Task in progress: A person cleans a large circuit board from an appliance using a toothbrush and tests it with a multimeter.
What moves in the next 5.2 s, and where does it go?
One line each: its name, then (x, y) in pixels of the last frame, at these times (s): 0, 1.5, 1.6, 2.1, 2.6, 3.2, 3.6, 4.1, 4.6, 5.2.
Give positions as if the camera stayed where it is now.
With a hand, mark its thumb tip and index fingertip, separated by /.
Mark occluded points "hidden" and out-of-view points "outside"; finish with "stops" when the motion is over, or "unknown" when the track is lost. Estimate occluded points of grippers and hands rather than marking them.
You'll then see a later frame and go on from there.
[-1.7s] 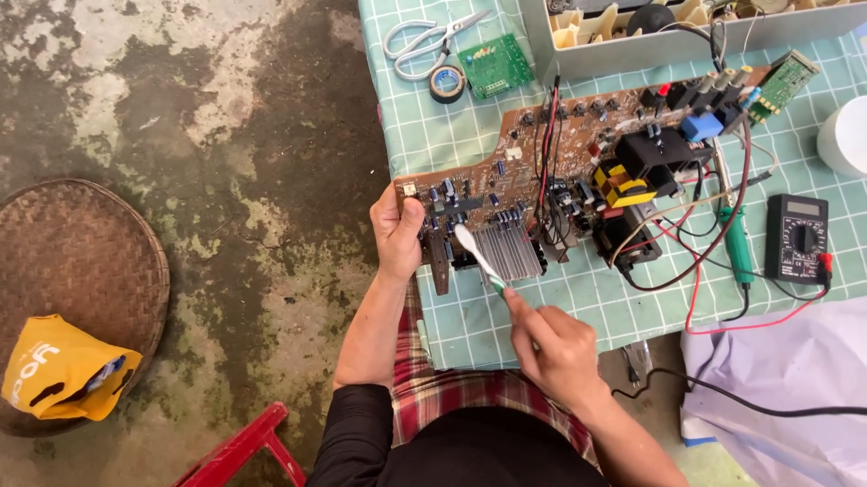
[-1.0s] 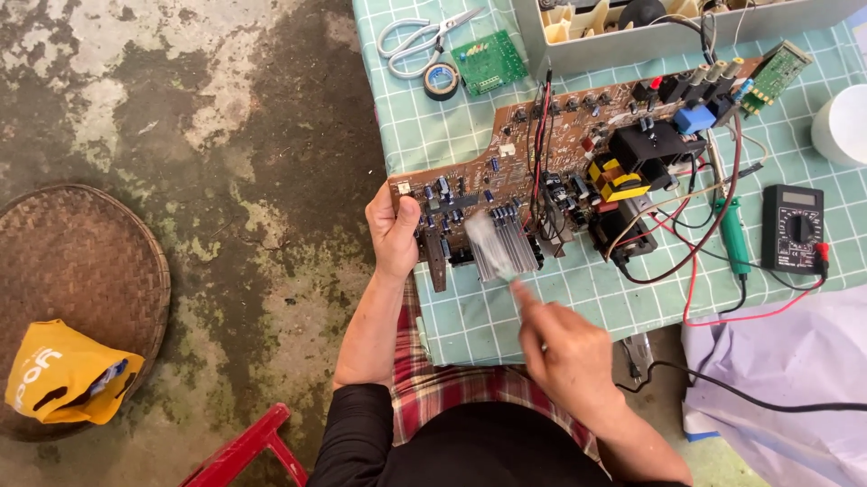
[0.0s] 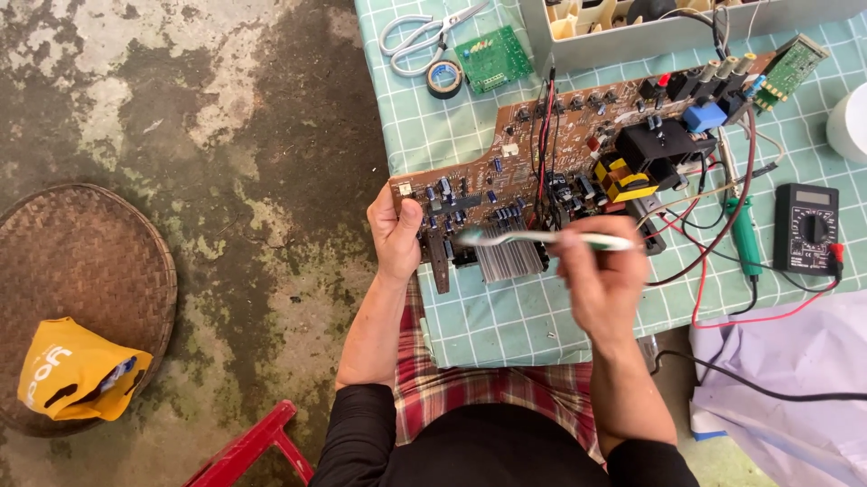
white and green toothbrush: (549, 238) (540, 271) (505, 256) (528, 234) (533, 259) (584, 236) (584, 229) (589, 273) (581, 275) (574, 273)
left hand: (409, 206)/(418, 181) (399, 212)/(415, 181) (388, 213)/(417, 173) (373, 219)/(411, 169) (373, 226)/(418, 182) stops
right hand: (564, 233)/(568, 230) (545, 289)/(549, 278) (505, 266)/(504, 260) (539, 238)/(548, 231) (568, 289)/(574, 272) (612, 244)/(616, 238) (620, 257)/(618, 251) (611, 278)/(620, 275) (579, 285)/(597, 287) (576, 287)/(585, 286)

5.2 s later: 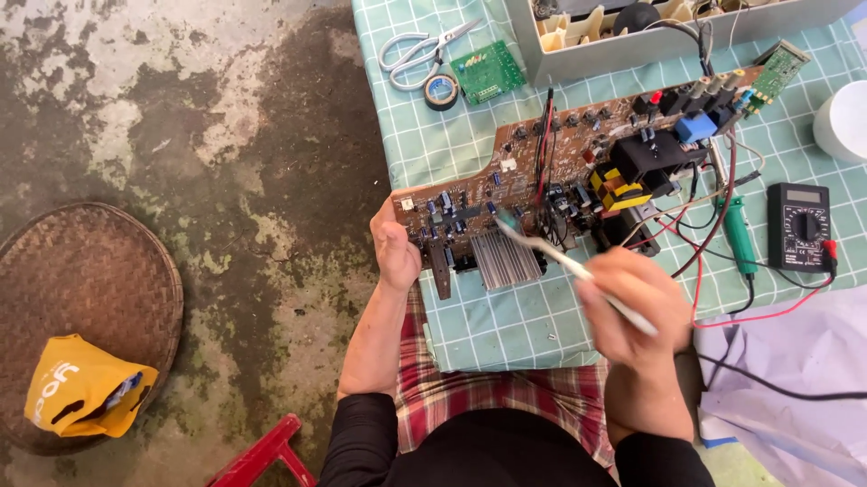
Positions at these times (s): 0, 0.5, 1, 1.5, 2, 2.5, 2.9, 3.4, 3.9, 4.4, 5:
white and green toothbrush: (576, 268) (625, 270) (595, 279) (586, 263) (577, 249) (580, 246) (589, 246) (674, 257) (725, 207) (703, 212) (662, 168)
right hand: (578, 282)/(587, 280) (662, 288)/(657, 290) (636, 289)/(635, 300) (590, 271)/(600, 263) (569, 251)/(580, 241) (574, 252)/(581, 236) (586, 256)/(593, 249) (704, 255)/(718, 263) (750, 209)/(763, 206) (728, 231)/(743, 214) (684, 152)/(693, 146)

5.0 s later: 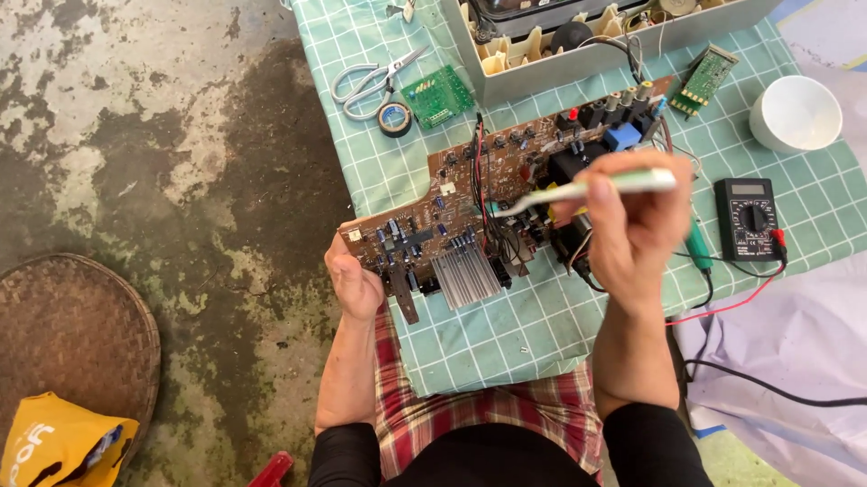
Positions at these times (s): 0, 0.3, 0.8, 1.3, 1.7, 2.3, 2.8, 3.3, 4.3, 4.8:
large brown circuit board: (504, 202) (504, 200) (504, 200) (502, 198) (503, 200) (504, 201) (501, 199) (499, 204) (448, 202) (443, 207)
white and green toothbrush: (583, 191) (641, 181) (612, 180) (652, 163) (662, 181) (609, 201) (676, 217) (728, 146) (772, 150) (836, 120)
left hand: (338, 257)/(372, 220) (340, 256)/(372, 221) (340, 258)/(372, 221) (340, 256)/(372, 220) (339, 258)/(372, 223) (340, 258)/(369, 222) (340, 258)/(368, 219) (337, 262)/(366, 224) (300, 244)/(318, 259) (302, 237)/(300, 258)
right hand: (600, 175)/(607, 169) (694, 161)/(699, 165) (648, 161)/(654, 164) (726, 167)/(734, 165) (743, 179)/(748, 178) (628, 196)/(645, 187) (712, 223)/(744, 235) (808, 147)/(811, 154) outside/(851, 144) outside/(857, 111)

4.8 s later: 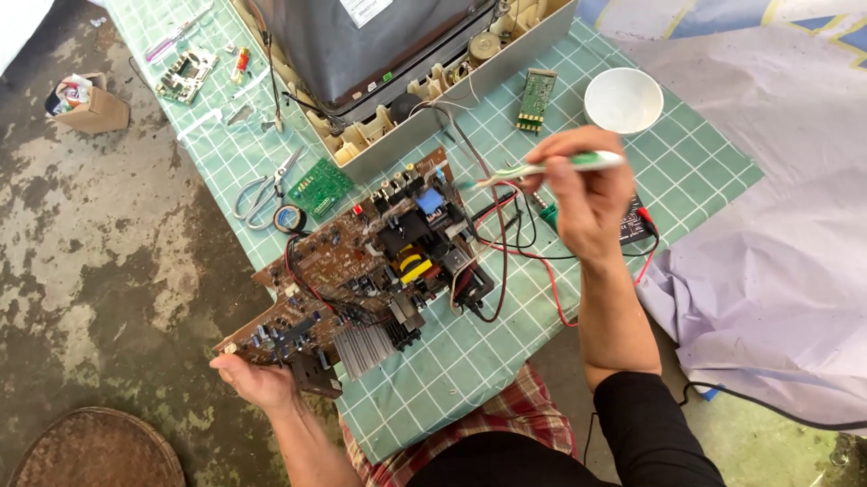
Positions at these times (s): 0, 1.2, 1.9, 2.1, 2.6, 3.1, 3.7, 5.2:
large brown circuit board: (355, 281) (363, 284) (372, 281) (373, 278) (378, 275) (381, 272) (372, 276) (365, 280)
white and green toothbrush: (539, 168) (585, 186) (570, 196) (546, 196) (586, 156) (552, 155) (568, 189) (573, 154)
left hand: (221, 360)/(233, 375) (230, 362)/(248, 382) (241, 360)/(250, 377) (244, 357)/(257, 372) (248, 357)/(261, 357) (252, 358)/(261, 354) (244, 362)/(252, 355) (235, 357)/(247, 376)
right hand: (556, 158)/(552, 155) (633, 177)/(639, 180) (538, 194)/(521, 181) (480, 201)/(481, 185) (514, 172)/(518, 172) (503, 178)/(493, 159) (624, 161)/(610, 165) (631, 125)/(624, 135)

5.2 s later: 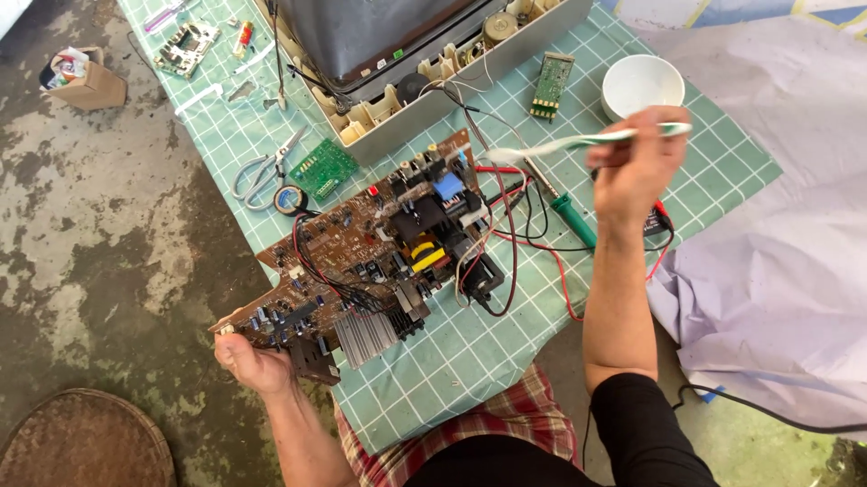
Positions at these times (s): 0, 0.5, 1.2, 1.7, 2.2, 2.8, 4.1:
large brown circuit board: (363, 268) (357, 271) (359, 265) (351, 237) (353, 233) (359, 238) (345, 243)
white and green toothbrush: (589, 139) (580, 101) (617, 163) (602, 206) (560, 254) (513, 312) (454, 332)
left hand: (225, 341)/(237, 362) (224, 339)/(233, 365) (227, 329)/(240, 354) (220, 279)/(244, 299) (237, 258)/(257, 246) (249, 263)/(256, 253) (311, 344)/(273, 323)
right hand: (654, 110)/(645, 121) (641, 63)/(634, 75) (690, 130)/(671, 144) (670, 236)/(654, 227) (598, 283)/(599, 275) (559, 311)/(551, 315) (463, 358)/(457, 350)

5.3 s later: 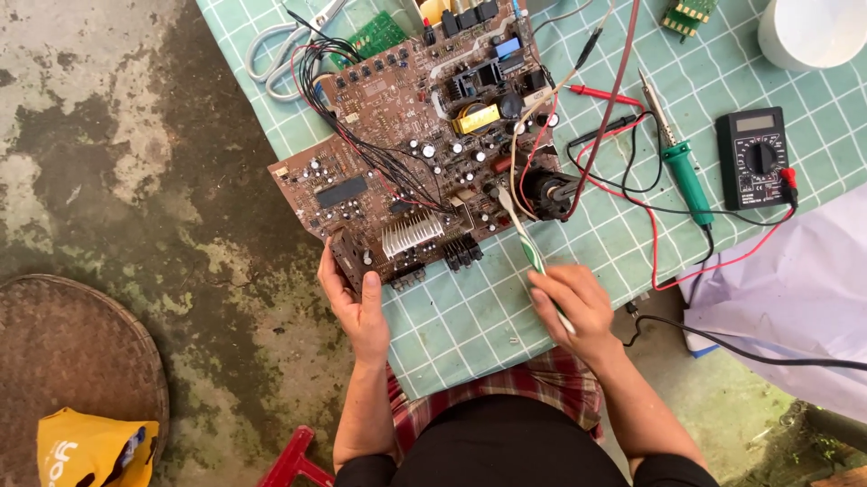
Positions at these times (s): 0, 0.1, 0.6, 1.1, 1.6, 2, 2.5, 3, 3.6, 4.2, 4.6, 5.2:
white and green toothbrush: (534, 258) (547, 284) (555, 286) (524, 304) (521, 275) (569, 276) (558, 267) (567, 272) (569, 285) (614, 247) (628, 254) (607, 213)
right hand: (534, 287)/(529, 278) (552, 311)/(546, 309) (567, 310)/(558, 301) (539, 334)/(535, 327) (534, 294)/(528, 286) (583, 289)/(579, 284) (575, 280)/(569, 275) (583, 287)/(578, 285) (579, 305)/(577, 301) (627, 257)/(626, 260) (648, 265)/(642, 275) (622, 225)/(616, 233)

